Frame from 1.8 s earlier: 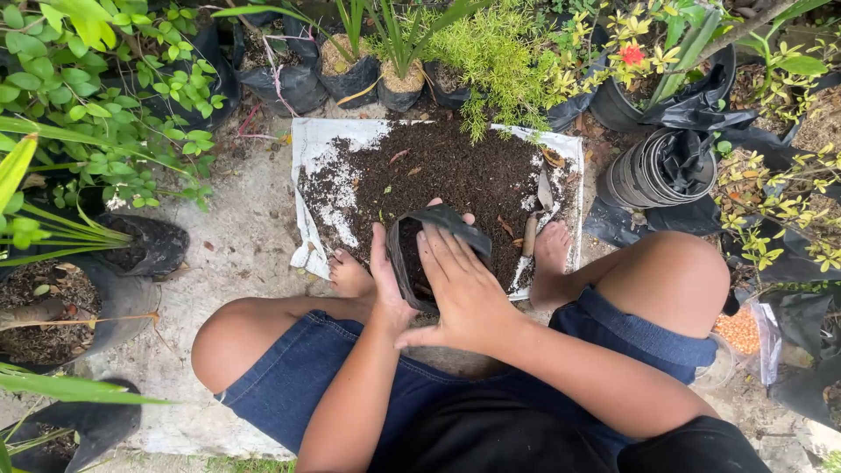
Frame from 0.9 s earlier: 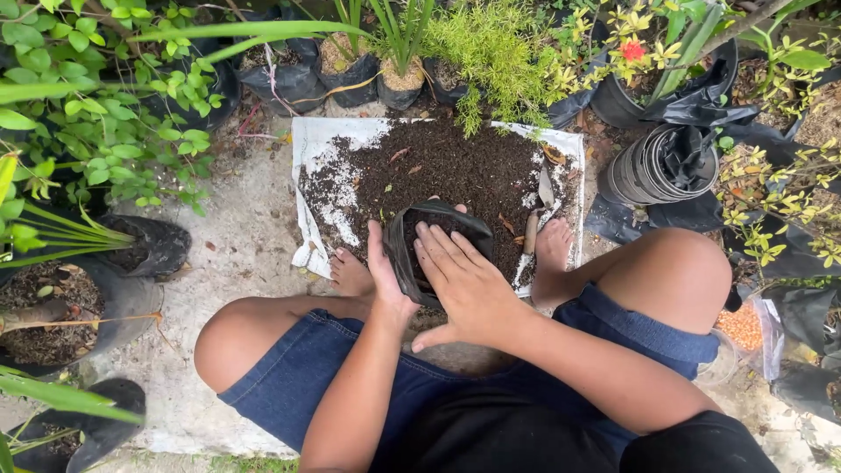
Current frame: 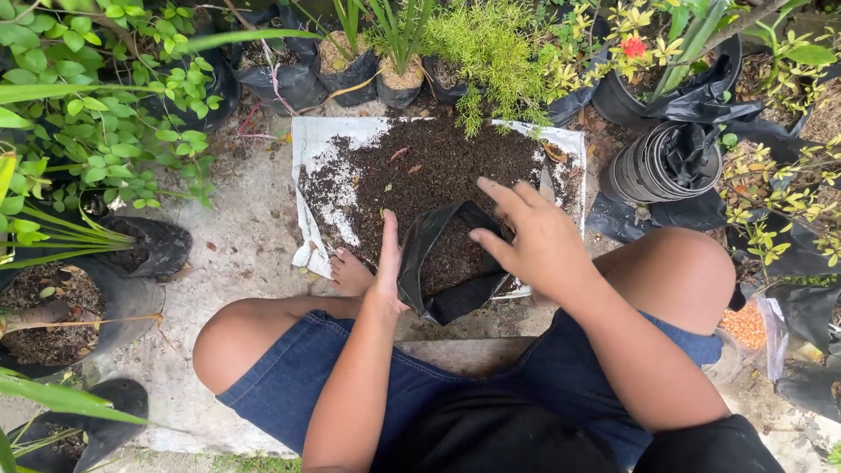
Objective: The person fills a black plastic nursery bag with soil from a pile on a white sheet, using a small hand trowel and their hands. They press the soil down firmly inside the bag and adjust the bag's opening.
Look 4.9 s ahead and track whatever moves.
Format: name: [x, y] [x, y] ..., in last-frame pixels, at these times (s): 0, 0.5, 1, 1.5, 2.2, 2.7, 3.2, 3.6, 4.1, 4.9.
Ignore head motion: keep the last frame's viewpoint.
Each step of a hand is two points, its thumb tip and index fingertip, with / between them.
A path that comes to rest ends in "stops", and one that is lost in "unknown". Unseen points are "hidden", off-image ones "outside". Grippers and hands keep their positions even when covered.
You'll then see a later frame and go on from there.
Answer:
black plastic nursery bag: [452, 260] [443, 243] [435, 248] [436, 251] [430, 249] [424, 249] [434, 241] [431, 251] [437, 256] [436, 257]
left hand: [384, 211]/[438, 219] [366, 219]/[421, 211] [365, 219]/[426, 220] [353, 201]/[405, 231] [356, 221]/[411, 197] [356, 217]/[397, 188] [344, 229]/[407, 205] [362, 219]/[426, 195] [358, 228]/[428, 194] [359, 229]/[428, 196]
right hand: [481, 238]/[480, 189] [417, 322]/[430, 257] [410, 346]/[409, 273] [417, 348]/[409, 273] [425, 327]/[408, 268] [438, 315]/[427, 272] [486, 272]/[475, 264] [493, 309]/[463, 260] [405, 354]/[442, 244] [403, 349]/[423, 252]

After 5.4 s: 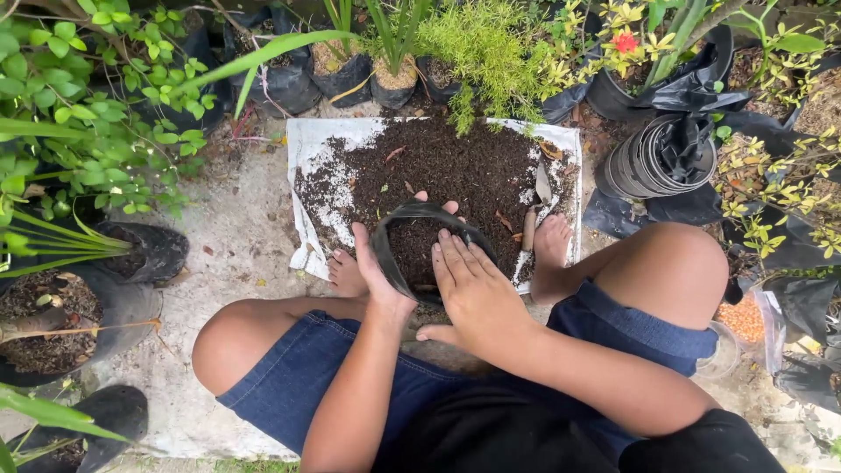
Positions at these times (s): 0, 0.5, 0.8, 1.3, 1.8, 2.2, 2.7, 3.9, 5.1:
black plastic nursery bag: [432, 252] [432, 252] [431, 253] [431, 253] [430, 253] [428, 252] [426, 252] [448, 248] [468, 266]
left hand: [353, 228]/[421, 195] [356, 226]/[425, 195] [354, 223]/[426, 192] [354, 224]/[426, 193] [352, 224]/[423, 193] [351, 223]/[422, 192] [351, 220]/[418, 191] [382, 220]/[435, 206] [405, 248]/[432, 230]
right hand: [422, 337]/[437, 246] [408, 352]/[411, 252] [417, 365]/[406, 257] [412, 368]/[399, 254] [419, 369]/[403, 262] [414, 364]/[402, 256] [417, 333]/[411, 243] [515, 171]/[515, 165] [502, 218]/[494, 203]

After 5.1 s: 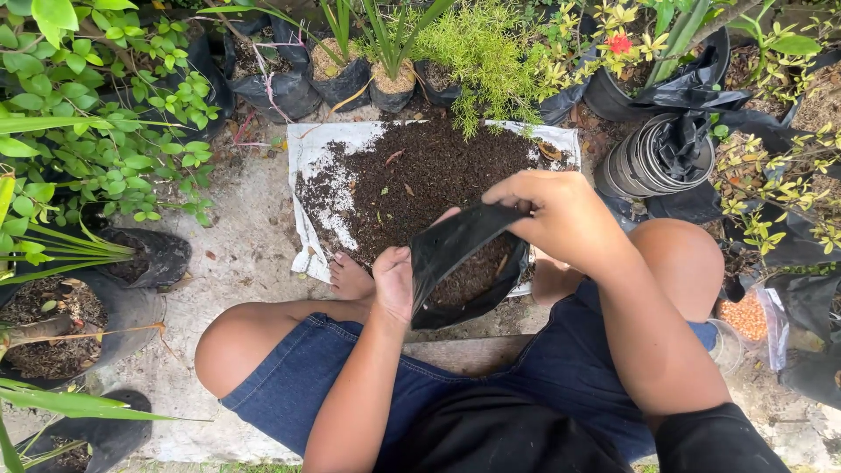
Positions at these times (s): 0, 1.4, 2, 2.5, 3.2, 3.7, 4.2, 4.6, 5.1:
black plastic nursery bag: [467, 265] [454, 255] [455, 255] [456, 247] [453, 257] [458, 257] [455, 253] stops
left hand: [404, 250]/[431, 231] [384, 229]/[427, 230] [383, 226]/[431, 227] [373, 226]/[425, 217] [403, 226]/[439, 224] [404, 229]/[429, 234] [395, 227]/[411, 247] [386, 217]/[415, 235] [392, 230]/[422, 231]
right hand: [498, 217]/[490, 202] [432, 257]/[436, 220] [439, 256]/[432, 227] [474, 213]/[492, 170] [452, 253]/[449, 255] [439, 274]/[422, 249] [439, 276]/[425, 260] [443, 284]/[424, 260] [455, 282]/[425, 244]

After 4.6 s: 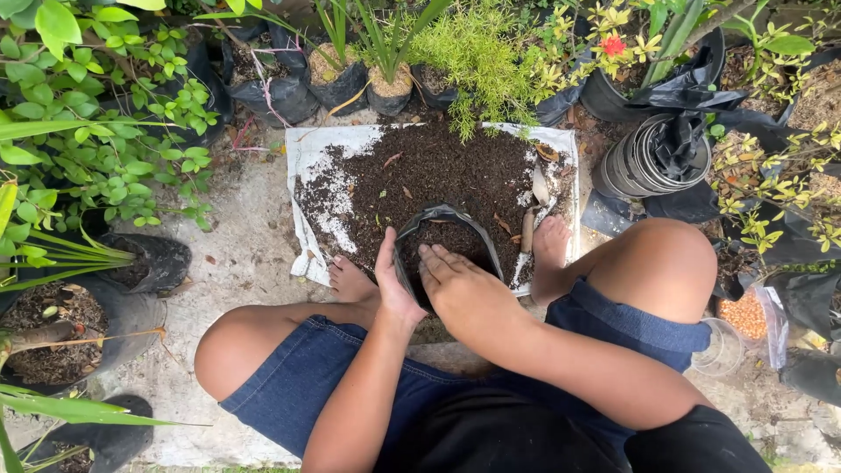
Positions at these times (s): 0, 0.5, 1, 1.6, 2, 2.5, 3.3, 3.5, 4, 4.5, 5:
left hand: [386, 221]/[415, 239] [392, 234]/[422, 235] [395, 238]/[423, 230] [394, 247]/[418, 239] [395, 244]/[422, 238] [392, 241]/[416, 237] [383, 234]/[400, 251] [384, 228]/[406, 245] [380, 230]/[420, 224] [381, 232]/[421, 229] [383, 232]/[420, 233]
right hand: [442, 288]/[424, 264] [455, 286]/[424, 248] [445, 269]/[420, 235] [456, 281]/[436, 245] [459, 274]/[438, 235] [456, 282]/[429, 245] [450, 296]/[422, 273] [453, 292]/[423, 271] [465, 280]/[442, 247] [440, 277]/[432, 248] [426, 279]/[420, 257]

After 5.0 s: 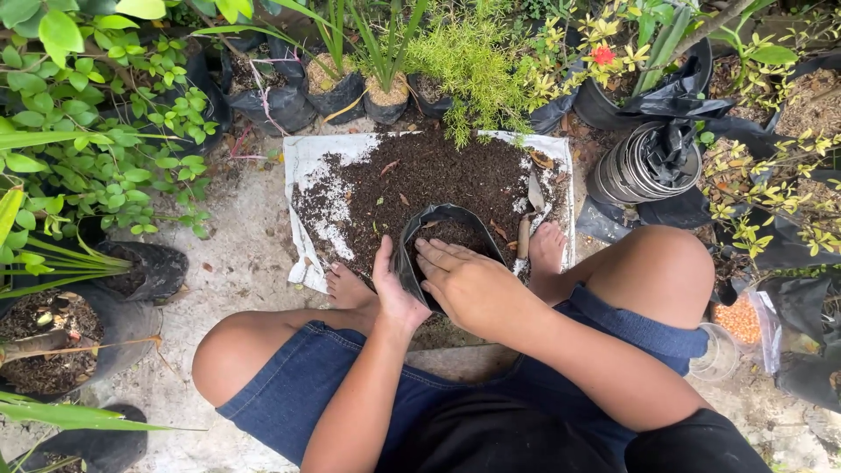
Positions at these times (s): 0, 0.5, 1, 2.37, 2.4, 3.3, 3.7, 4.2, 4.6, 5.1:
black plastic nursery bag: [449, 256] [445, 259] [458, 256] [464, 279] [464, 279] [465, 278] [467, 278] stops
left hand: [382, 237]/[419, 238] [374, 232]/[425, 231] [393, 233]/[426, 226] [404, 235]/[449, 244] [404, 234]/[450, 244] [417, 232]/[447, 251] [415, 233]/[452, 247] [412, 235]/[452, 248] [415, 237]/[452, 248] [417, 231]/[462, 244]
right hand: [424, 283]/[419, 261] [426, 281]/[424, 265] [465, 226]/[465, 188] [478, 234]/[450, 214] [479, 234]/[450, 213] [475, 232]/[456, 208] [472, 239]/[455, 208] [476, 233]/[456, 208] [483, 239]/[462, 211] [494, 230]/[475, 205]

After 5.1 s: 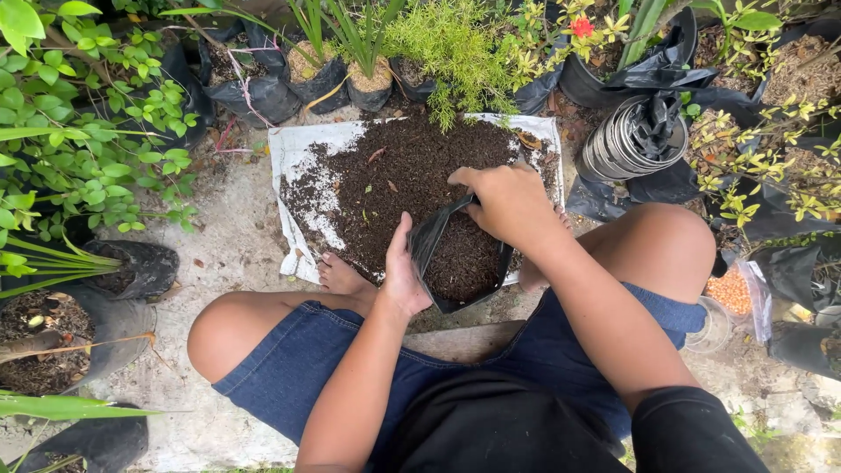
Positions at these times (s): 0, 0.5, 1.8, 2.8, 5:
black plastic nursery bag: [460, 255] [460, 237] [479, 256] [494, 152] [451, 179]
small hand trowel with wooden handle: hidden hidden hidden [584, 138] [540, 204]
left hand: [404, 214]/[449, 225] [398, 205]/[440, 205] [397, 212]/[443, 234] [457, 117]/[501, 117] [412, 169]/[442, 161]
right hand: [480, 209]/[460, 185] [508, 207]/[512, 173] [483, 204]/[459, 174] [575, 164]/[581, 162] [536, 213]/[540, 218]

